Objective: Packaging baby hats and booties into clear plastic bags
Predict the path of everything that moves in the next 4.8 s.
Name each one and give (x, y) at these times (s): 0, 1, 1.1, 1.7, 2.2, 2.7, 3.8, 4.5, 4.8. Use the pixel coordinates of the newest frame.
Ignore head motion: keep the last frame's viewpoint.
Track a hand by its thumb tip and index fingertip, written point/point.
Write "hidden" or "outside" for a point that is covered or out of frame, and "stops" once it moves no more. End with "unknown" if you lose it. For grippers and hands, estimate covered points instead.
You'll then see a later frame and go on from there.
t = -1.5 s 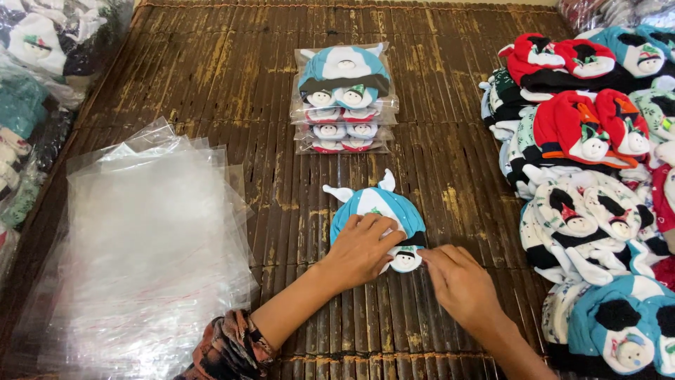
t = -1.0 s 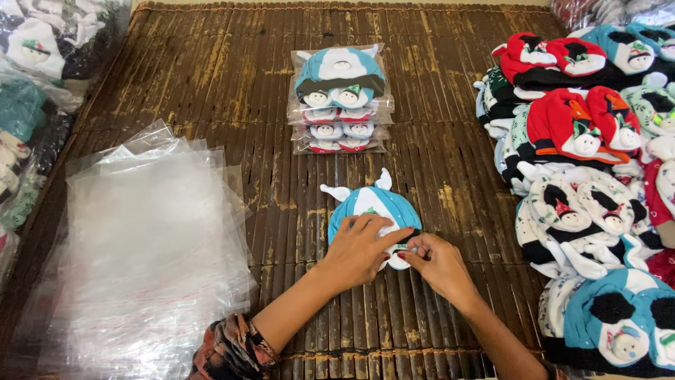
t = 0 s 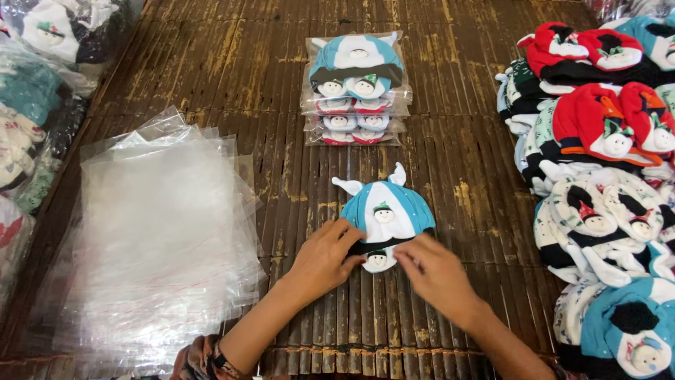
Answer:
clear plastic bag: hidden hidden hidden hidden hidden hidden (316, 222) (337, 192) (336, 192)
left hand: (359, 258)/(361, 238) (347, 262)/(356, 256) (346, 263)/(355, 256) (356, 247)/(359, 244) (366, 241)/(362, 240) (308, 238)/(307, 222) (359, 234)/(358, 206) (326, 225)/(330, 221) (326, 224)/(332, 222)
right hand: (402, 260)/(395, 255) (382, 252)/(386, 248) (382, 249)/(388, 246) (421, 226)/(417, 221) (412, 230)/(413, 224) (413, 236)/(411, 229) (374, 250)/(371, 253) (418, 213)/(434, 218) (387, 232)/(409, 228)

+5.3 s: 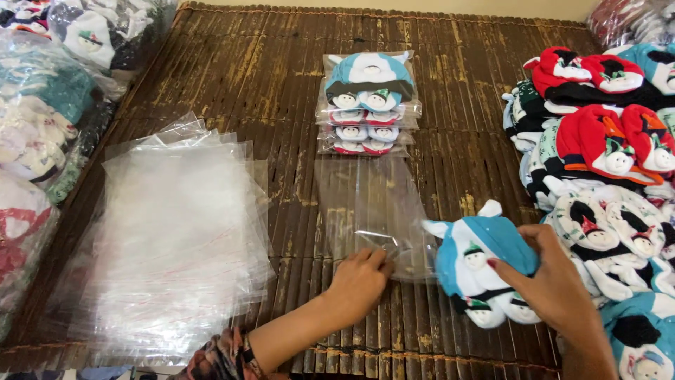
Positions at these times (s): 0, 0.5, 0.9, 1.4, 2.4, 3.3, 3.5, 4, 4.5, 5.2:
blue and white baby hat with booties: (486, 264) (437, 277) (424, 267) (433, 271) (431, 264) (434, 262) (422, 266) (426, 247) (415, 242) (402, 251)
clear plastic bag: (374, 218) (380, 202) (370, 200) (384, 207) (387, 216) (391, 221) (390, 223) (393, 223) (390, 226) (389, 229)
left hand: (374, 277)/(388, 262) (401, 254)/(405, 243) (400, 232)/(410, 225) (408, 232)/(420, 219) (430, 253)/(436, 238) (423, 273)/(430, 241) (423, 276)/(431, 245) (429, 296)/(433, 258) (395, 296)/(406, 259) (381, 303)/(386, 270)
right hand: (492, 264)/(520, 237) (463, 282)/(477, 249) (443, 262)/(451, 247) (404, 268)/(406, 250) (409, 274)/(417, 233) (463, 275)/(474, 261) (447, 279)/(448, 261) (458, 273)/(460, 248) (461, 272)/(452, 233) (448, 274)/(445, 254)

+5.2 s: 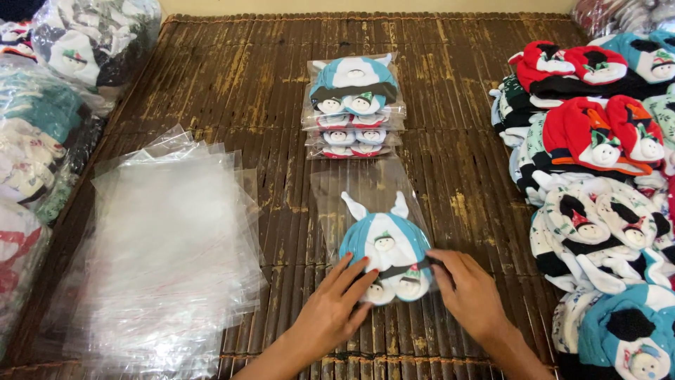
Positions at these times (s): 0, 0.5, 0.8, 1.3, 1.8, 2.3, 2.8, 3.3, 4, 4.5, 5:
blue and white baby hat with booties: (385, 251) (377, 244) (380, 245) (375, 248) (364, 237) (360, 218) (366, 229) (370, 224) (369, 229) (373, 224) (375, 223)
clear plastic bag: (374, 230) (367, 233) (375, 238) (369, 240) (364, 239) (361, 235) (373, 255) (376, 251) (376, 254) (375, 227) (376, 226)
left hand: (369, 304)/(372, 271) (358, 288)/(362, 271) (345, 294)/(356, 282) (401, 295)/(409, 265) (401, 297)/(413, 277) (404, 294)/(415, 275) (392, 349)/(404, 315) (329, 268)/(317, 238) (328, 277)/(327, 274) (312, 259)/(329, 256) (326, 263)/(321, 261)
right hand: (436, 272)/(431, 251) (428, 264)/(434, 263) (447, 279)/(444, 265) (407, 347)/(400, 319) (365, 289)/(374, 258) (359, 244)/(368, 228) (400, 374)/(392, 338) (429, 250)/(428, 257) (429, 263)/(428, 268) (438, 268)/(433, 262) (437, 259)/(434, 254)

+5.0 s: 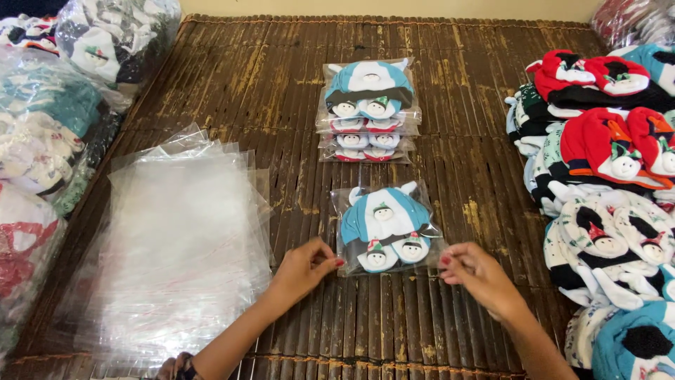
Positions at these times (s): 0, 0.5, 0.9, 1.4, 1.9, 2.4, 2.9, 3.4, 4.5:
blue and white baby hat with booties: (386, 225) (397, 226) (474, 176) (451, 141) (445, 131) (448, 124) stops
clear plastic bag: (387, 228) (399, 228) (474, 179) (451, 142) (445, 132) (452, 126) stops
white patterned baby hat: (610, 247) (610, 247) (610, 247) (610, 247) (610, 247) (610, 247) (614, 229) (462, 252) (389, 227)
white snowman bootie: (593, 230) (593, 230) (593, 230) (593, 230) (593, 230) (592, 222) (591, 214) (415, 260) (361, 246)
white snowman bootie: (643, 234) (643, 234) (643, 234) (643, 234) (643, 234) (641, 226) (639, 218) (459, 264) (402, 251)
left hand: (335, 264)/(330, 261) (365, 254)/(357, 229) (427, 197)/(431, 192) (437, 225)/(446, 210) (409, 250)/(416, 237) (409, 246)/(418, 231) (416, 256)/(427, 242) (413, 231)/(411, 232) (361, 236)/(355, 223)
right hand: (448, 263)/(445, 258) (446, 251)/(440, 221) (522, 206)/(515, 179) (486, 162)/(488, 142) (479, 153)/(484, 134) (563, 215)/(565, 215) (616, 217)/(619, 219) (423, 278)/(419, 269) (411, 239)/(421, 236)

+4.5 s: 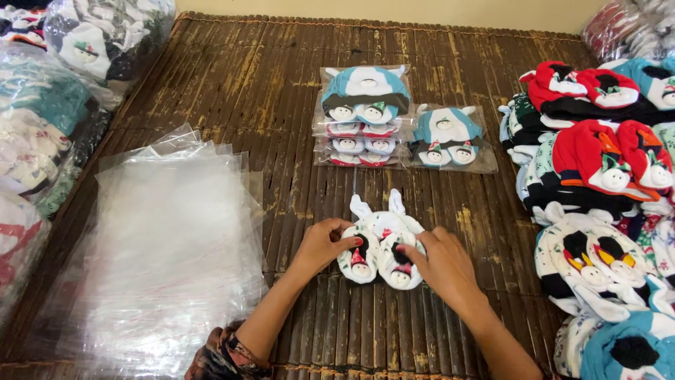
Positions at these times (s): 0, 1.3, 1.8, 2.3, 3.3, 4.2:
white snowman bootie: (359, 254) (362, 255) (368, 240) (419, 220) (385, 264) (383, 265)
white snowman bootie: (400, 261) (453, 240) stops
left hand: (359, 244)/(352, 231) (361, 238)/(360, 232) (358, 235)/(360, 221) (381, 278)/(381, 255) (373, 250)/(375, 244) (363, 264)/(378, 249)
right hand: (408, 249)/(418, 246) (455, 225)/(463, 213) (384, 268)/(374, 241) (429, 226)/(427, 216) (382, 289)/(376, 267) (394, 269)/(392, 259)

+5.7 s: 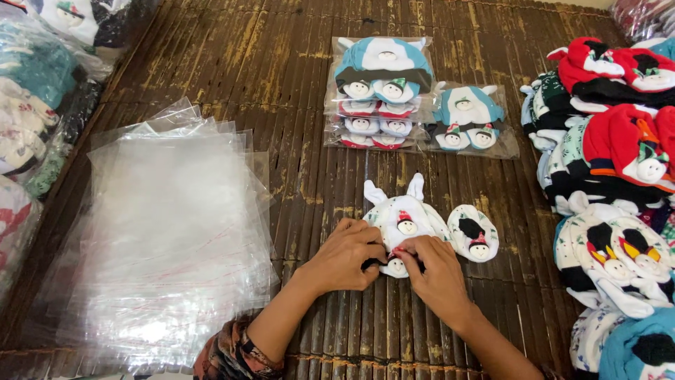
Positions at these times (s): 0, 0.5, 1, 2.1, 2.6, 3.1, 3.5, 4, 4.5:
white patterned baby hat: (405, 227) (410, 231) (417, 232) (410, 238) (415, 237) (409, 234) (408, 231) (413, 226) (412, 227)
white snowman bootie: (472, 233) (470, 226) (469, 231) (425, 278) (435, 270) (434, 269) (437, 268) (439, 267) hidden
left hand: (372, 266)/(377, 262) (380, 264)/(379, 263) (405, 246)/(409, 244) (418, 248)/(420, 247) (435, 258)/(436, 251) (425, 253)/(431, 246) (419, 261)/(431, 250) (392, 237)/(405, 235) (395, 258)/(392, 251)
right hand: (399, 255)/(401, 250) (466, 239)/(455, 233) (476, 240)/(490, 233) (438, 289)/(422, 266) (447, 270)/(445, 254) (443, 273)/(445, 257) (448, 264)/(451, 259) (451, 248)/(445, 243) (408, 253)/(398, 248)

